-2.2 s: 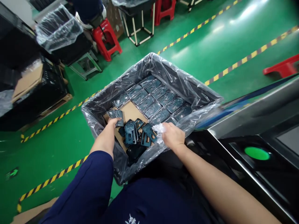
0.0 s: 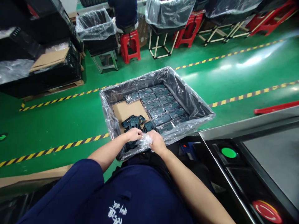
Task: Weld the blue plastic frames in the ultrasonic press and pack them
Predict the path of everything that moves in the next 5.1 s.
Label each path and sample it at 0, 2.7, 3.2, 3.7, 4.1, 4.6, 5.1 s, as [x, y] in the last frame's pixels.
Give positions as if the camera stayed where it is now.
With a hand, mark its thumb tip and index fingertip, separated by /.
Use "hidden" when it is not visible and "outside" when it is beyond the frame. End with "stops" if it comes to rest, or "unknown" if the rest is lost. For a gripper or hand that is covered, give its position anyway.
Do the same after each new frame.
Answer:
wad of clear plastic bags: [146, 141] [164, 127] stops
bagged blue plastic frames: [132, 98] [133, 97] [129, 102] [126, 108] [123, 107] [121, 106] [120, 106]
left hand: [142, 138]/[143, 138] [134, 95]/[134, 99] [129, 101]/[128, 103] [134, 111]/[134, 105] [135, 109]/[134, 107] [133, 111]/[132, 109] [132, 110]/[131, 108]
right hand: [147, 138]/[147, 138] [165, 127]/[164, 125] stops

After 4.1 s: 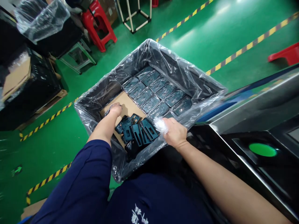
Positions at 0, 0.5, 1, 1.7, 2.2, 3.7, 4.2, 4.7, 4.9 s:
bagged blue plastic frames: [111, 111] [109, 110] [108, 110] [114, 108] [111, 112] hidden [119, 113] [110, 126] [110, 130]
left hand: [124, 109]/[123, 106] [123, 112]/[122, 109] [122, 111]/[120, 108] [106, 109]/[109, 110] [94, 110]/[97, 111] unknown

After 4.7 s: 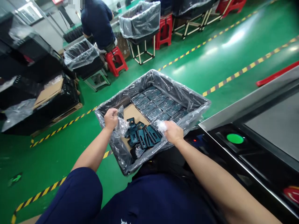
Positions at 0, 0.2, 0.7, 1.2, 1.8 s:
wad of clear plastic bags: [161, 126] [161, 126] [154, 145] [159, 153] [163, 145]
left hand: [116, 112]/[118, 112] [116, 114]/[118, 114] [145, 130]/[145, 131] [157, 127]/[158, 130] [157, 140]/[158, 136]
right hand: [166, 128]/[163, 125] [166, 128]/[163, 125] [148, 142]/[145, 128] [154, 146]/[152, 136] [166, 149]/[160, 139]

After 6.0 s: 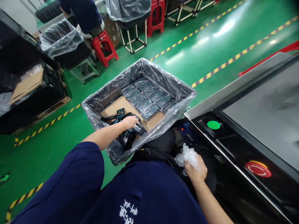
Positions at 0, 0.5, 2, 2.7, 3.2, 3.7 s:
wad of clear plastic bags: [188, 157] [188, 157] [188, 152] [192, 160] [199, 161] [205, 162]
bagged blue plastic frames: [139, 128] [137, 128] [146, 157] hidden hidden hidden
left hand: [138, 123]/[137, 123] [132, 121]/[132, 122] [150, 137]/[149, 139] [174, 123]/[173, 124] [150, 118]/[146, 115] [152, 117]/[147, 115]
right hand: [186, 159]/[190, 151] [186, 159]/[191, 152] [181, 151]/[180, 140] [184, 154]/[185, 150] unknown

